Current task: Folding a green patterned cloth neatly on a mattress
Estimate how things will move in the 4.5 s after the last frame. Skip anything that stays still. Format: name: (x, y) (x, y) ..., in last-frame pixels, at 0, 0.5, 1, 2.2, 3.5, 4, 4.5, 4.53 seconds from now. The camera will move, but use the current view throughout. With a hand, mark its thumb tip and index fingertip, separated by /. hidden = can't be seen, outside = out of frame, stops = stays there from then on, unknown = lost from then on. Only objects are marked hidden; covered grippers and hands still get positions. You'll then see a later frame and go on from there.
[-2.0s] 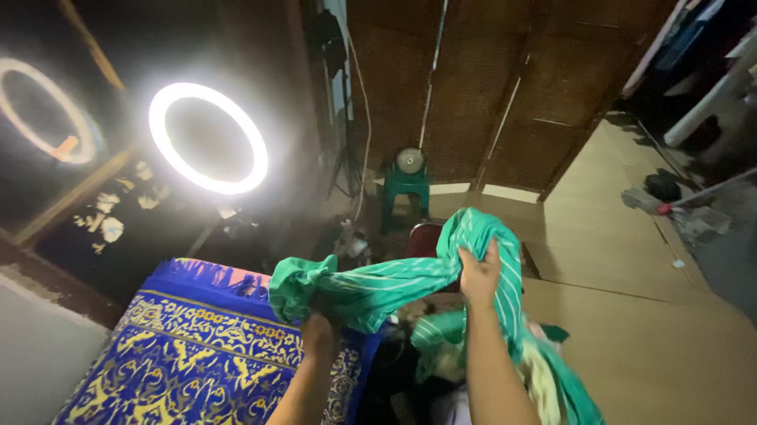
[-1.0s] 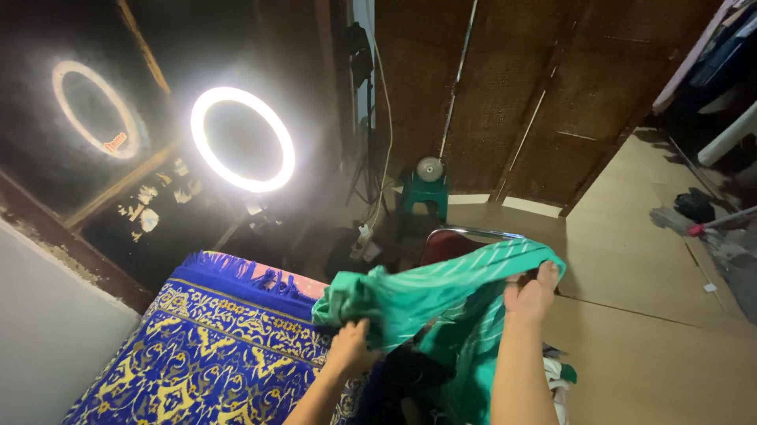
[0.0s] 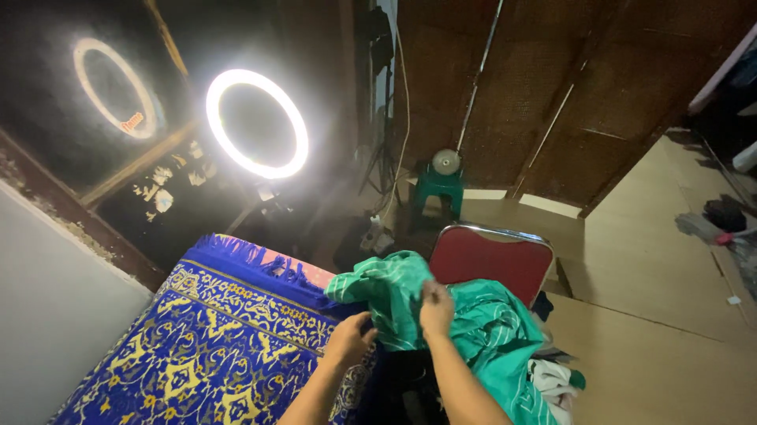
green cloth with white stripes: (408, 297) (436, 296) (441, 319) (408, 287) (416, 296) (412, 296) (378, 293) (375, 293)
left hand: (376, 332)/(370, 313) (423, 319)/(397, 273) (443, 297)/(428, 299) (305, 278)/(312, 271) (365, 277)/(362, 271) (303, 278)/(305, 276) (292, 282)/(297, 281) (286, 285)/(291, 285)
right hand: (425, 285)/(426, 282) (484, 281)/(479, 272) (462, 293)/(457, 287) (504, 277)/(493, 282) (472, 277)/(439, 289) (528, 274)/(519, 273) (408, 300)/(410, 287) (410, 292)/(411, 281)

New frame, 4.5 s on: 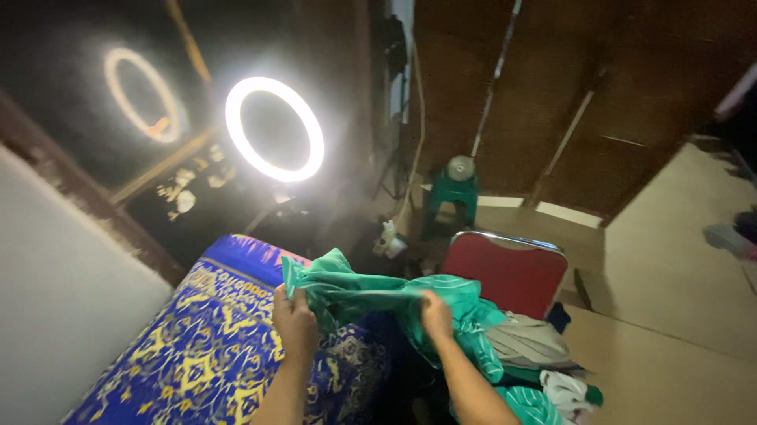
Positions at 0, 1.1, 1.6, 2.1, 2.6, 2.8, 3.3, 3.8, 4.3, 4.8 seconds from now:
green cloth with white stripes: (384, 297) (172, 388) (166, 397) (177, 396) (189, 387) (191, 394) (188, 393) (178, 419) (175, 406) (166, 420)
left hand: (298, 285)/(303, 286) outside outside outside outside outside outside outside outside outside
right hand: (419, 299)/(420, 288) (208, 392)/(201, 370) outside (228, 421)/(225, 418) (225, 418)/(230, 406) (241, 394)/(242, 388) (222, 371)/(214, 365) (203, 399)/(190, 381) (199, 377)/(192, 378) (185, 403)/(145, 408)

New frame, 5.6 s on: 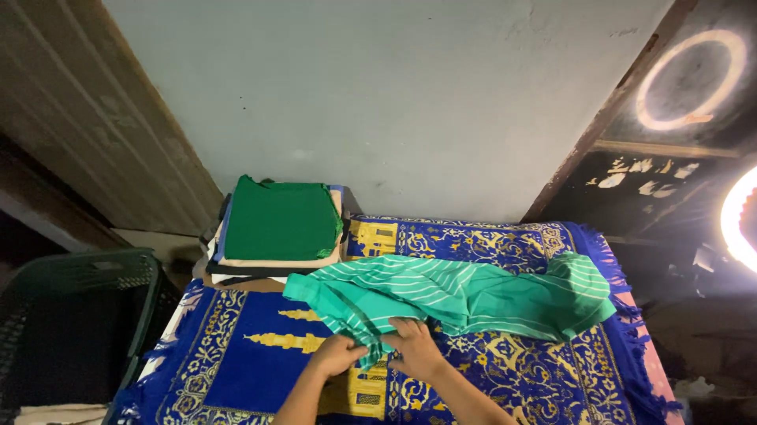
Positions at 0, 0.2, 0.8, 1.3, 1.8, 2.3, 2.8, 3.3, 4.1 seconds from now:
green cloth with white stripes: (450, 295) (450, 296) (455, 297) (461, 303) (468, 301) (476, 299) (476, 299) (480, 301) (433, 293)
left hand: (365, 348)/(355, 355) (364, 331)/(363, 335) (378, 315)/(371, 309) (384, 315)/(379, 308) (352, 326)/(352, 317) (395, 338)/(390, 325) (366, 305)/(361, 309) (351, 289)/(349, 276) (243, 283)/(243, 281)
right hand: (392, 364)/(383, 339) (383, 355)/(385, 342) (392, 317)/(393, 295) (393, 321)/(396, 293) (478, 270)/(476, 268) (499, 269)/(498, 266) (503, 271)/(503, 267) (508, 273)/(511, 268) (473, 310)/(470, 297)

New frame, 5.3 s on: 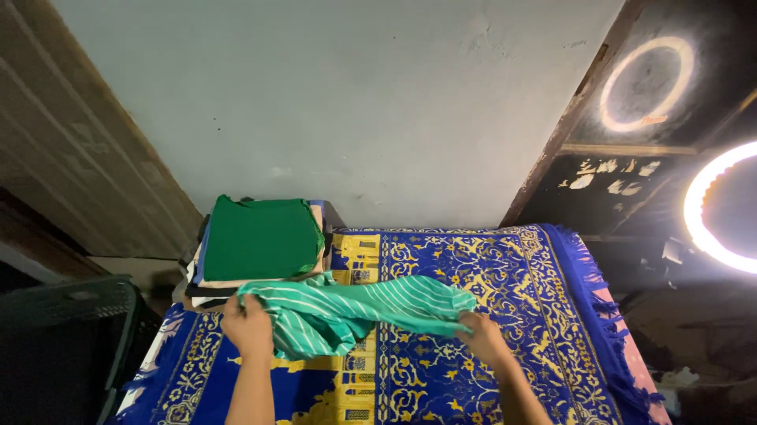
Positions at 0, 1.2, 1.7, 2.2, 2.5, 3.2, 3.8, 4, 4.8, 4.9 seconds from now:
green cloth with white stripes: (352, 309) (362, 327) (364, 336) (356, 332) (355, 331) (358, 329) (360, 337) (358, 335) (386, 299) (386, 307)
left hand: (248, 294)/(251, 297) (411, 354)/(407, 320) (352, 310)/(355, 296) (311, 302)/(312, 292) (303, 300)/(305, 293) (307, 293)/(310, 290) (362, 326)/(352, 300) (343, 344)/(338, 322) (368, 301)/(362, 292) (378, 315)/(372, 306)
right hand: (454, 339)/(453, 322) (416, 334)/(418, 335) (432, 326)/(435, 321) (450, 321)/(447, 318) (452, 310)/(441, 305) (449, 310)/(457, 309) (395, 307)/(399, 302) (408, 300)/(406, 298) (442, 278)/(445, 274) (425, 293)/(425, 289)

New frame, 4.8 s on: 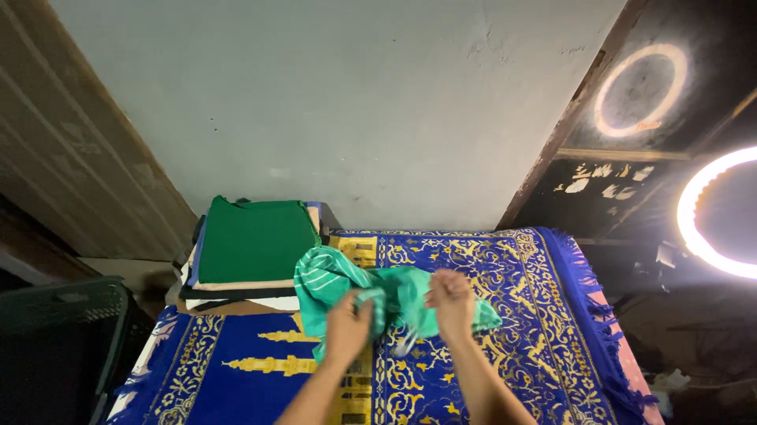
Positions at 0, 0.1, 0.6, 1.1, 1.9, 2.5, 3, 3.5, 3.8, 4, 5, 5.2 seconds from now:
green cloth with white stripes: (384, 297) (384, 306) (384, 305) (368, 311) (357, 344) (354, 322) (377, 301) (441, 215) (452, 242) (451, 304) (463, 326) (470, 330)
left hand: (367, 299)/(361, 291) (377, 314)/(371, 305) (351, 311)/(344, 305) (394, 338)/(376, 308) (346, 390)/(360, 383) (242, 333)/(250, 325) (256, 292)/(261, 287) (298, 245)/(299, 235) (340, 312)/(348, 299) (352, 365)/(356, 356) (373, 338)/(373, 333) (384, 353)/(390, 334)
right hand: (440, 278)/(442, 273) (423, 292)/(423, 288) (392, 354)/(394, 349) (392, 340)/(383, 336) (312, 302)/(325, 275) (469, 233)/(472, 227) (536, 250)/(530, 245) (584, 212)/(594, 202) (591, 281)/(594, 272) (569, 357)/(565, 342) (413, 320)/(416, 303) (385, 315)/(395, 297)

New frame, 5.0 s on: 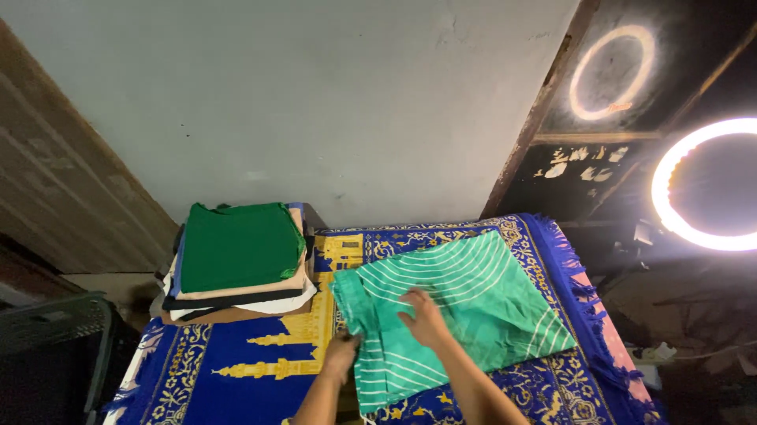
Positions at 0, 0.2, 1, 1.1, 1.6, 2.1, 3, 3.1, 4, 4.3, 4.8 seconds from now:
green cloth with white stripes: (450, 316) (455, 320) (459, 317) (461, 318) (462, 321) (448, 304) (425, 310) (426, 310) (399, 320) (379, 319) (380, 324)
left hand: (362, 335)/(362, 330) (373, 349)/(378, 330) (381, 298)/(383, 302) (382, 302)/(385, 304) (397, 310)/(385, 289) (359, 354)/(360, 351) (334, 337)/(322, 346) (336, 331)/(322, 339) (371, 348)/(355, 329) (321, 310)/(344, 311) (354, 314)/(357, 311)
right hand: (399, 315)/(401, 298) (371, 312)/(381, 293) (392, 299)/(389, 290) (394, 297)/(392, 276) (393, 288)/(388, 275) (378, 249)/(380, 231) (517, 326)/(540, 314) (518, 327)/(537, 322) (453, 301)/(457, 288) (347, 355)/(344, 323) (405, 331)/(408, 318)

